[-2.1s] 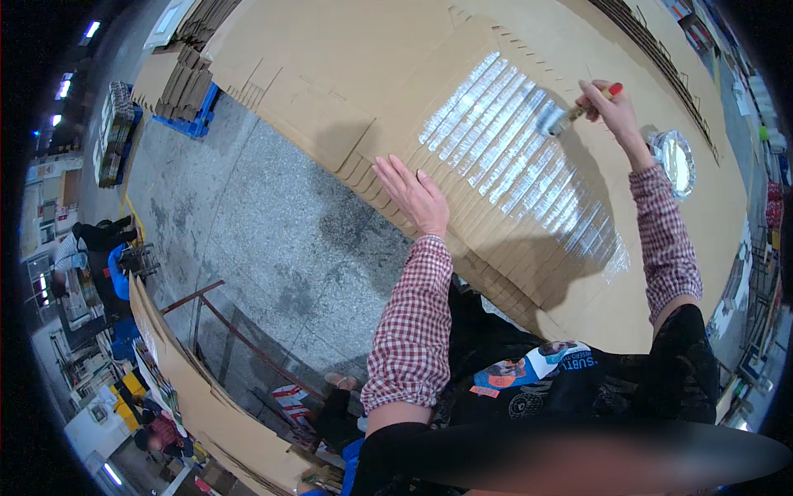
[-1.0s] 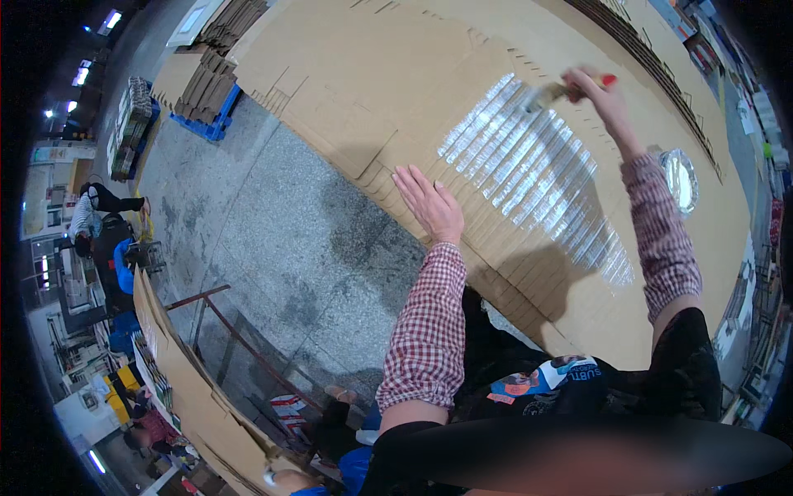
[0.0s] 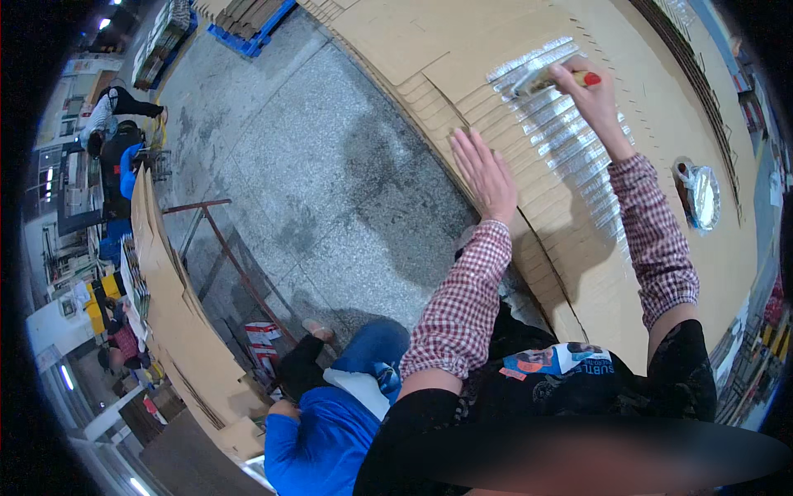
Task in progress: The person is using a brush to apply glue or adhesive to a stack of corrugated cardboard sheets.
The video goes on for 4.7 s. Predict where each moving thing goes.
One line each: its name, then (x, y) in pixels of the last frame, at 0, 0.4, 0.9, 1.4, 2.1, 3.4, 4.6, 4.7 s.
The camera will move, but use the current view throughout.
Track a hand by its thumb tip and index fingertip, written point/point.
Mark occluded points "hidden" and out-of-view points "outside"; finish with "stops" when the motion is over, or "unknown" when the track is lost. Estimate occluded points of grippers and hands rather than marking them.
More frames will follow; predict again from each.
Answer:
wooden paintbrush with red tip: (550, 78) (547, 92) (579, 151) (598, 204) (659, 212) (728, 205) (680, 315) (685, 309)
left hand: (493, 146)/(467, 124) (502, 152)/(476, 128) (506, 149)/(474, 127) (501, 155)/(469, 133) (521, 194)/(495, 172) (508, 194)/(482, 172) (543, 224)/(514, 203) (542, 223)/(514, 202)
right hand: (556, 71)/(560, 82) (538, 86)/(556, 93) (582, 156)/(590, 156) (602, 209)/(608, 206) (659, 199)/(657, 207) (738, 197)/(732, 199) (687, 291)/(685, 302) (690, 292)/(688, 304)

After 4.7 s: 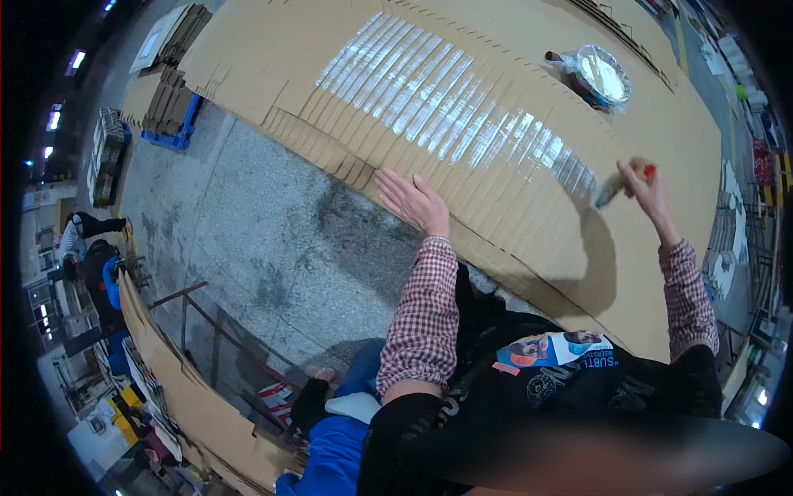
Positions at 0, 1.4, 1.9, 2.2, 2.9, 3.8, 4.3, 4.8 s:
wooden paintbrush with red tip: (622, 181) (598, 141) (460, 39) (532, 70) (519, 65) (615, 142) (563, 96) (507, 55)
right hand: (616, 159)/(623, 174) (587, 106)/(599, 121) (469, 23)/(466, 33) (527, 46)/(529, 60) (533, 51)/(533, 65) (621, 127)/(619, 141) (573, 76)/(569, 87) (495, 30)/(502, 43)

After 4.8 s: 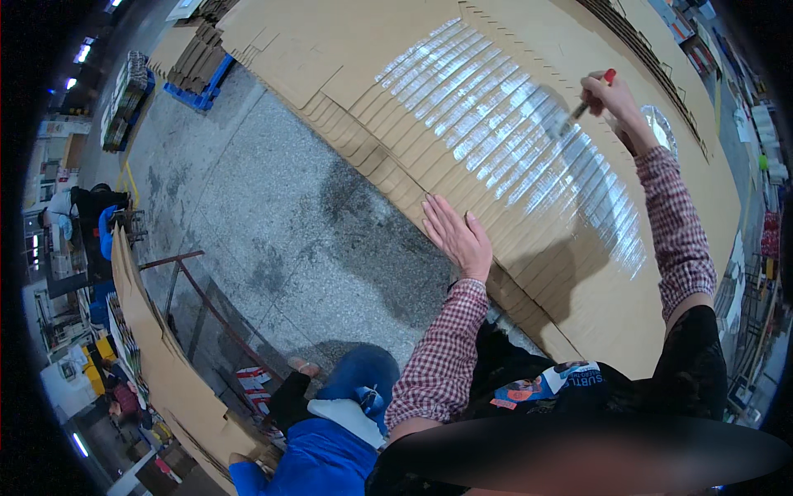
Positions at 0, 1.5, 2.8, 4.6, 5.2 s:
wooden paintbrush with red tip: (585, 104) (570, 224) (564, 185) (670, 205) (650, 216)
right hand: (581, 75)/(583, 90) (560, 204)/(568, 205) (576, 182)/(575, 183) (697, 213)/(684, 202) (661, 200)/(657, 212)

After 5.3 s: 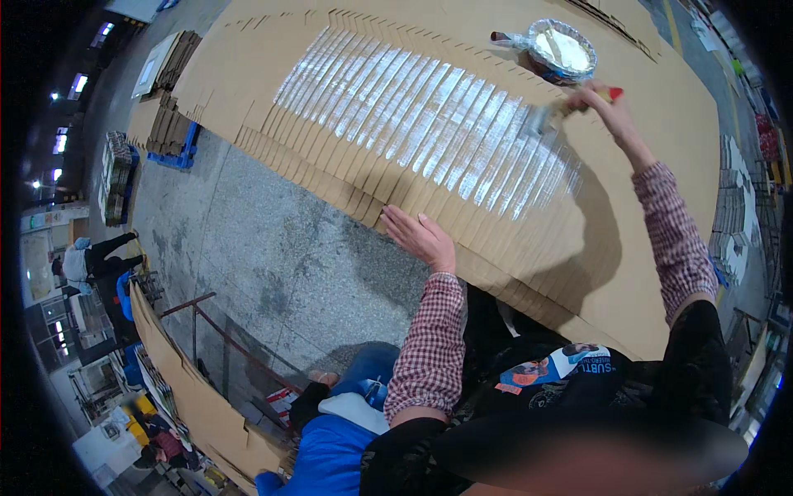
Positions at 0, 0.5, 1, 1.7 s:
wooden paintbrush with red tip: (569, 107) (597, 138) (547, 180) (522, 210)
right hand: (579, 91)/(579, 106) (611, 119)/(608, 129) (561, 164)/(560, 173) (527, 211)/(530, 208)

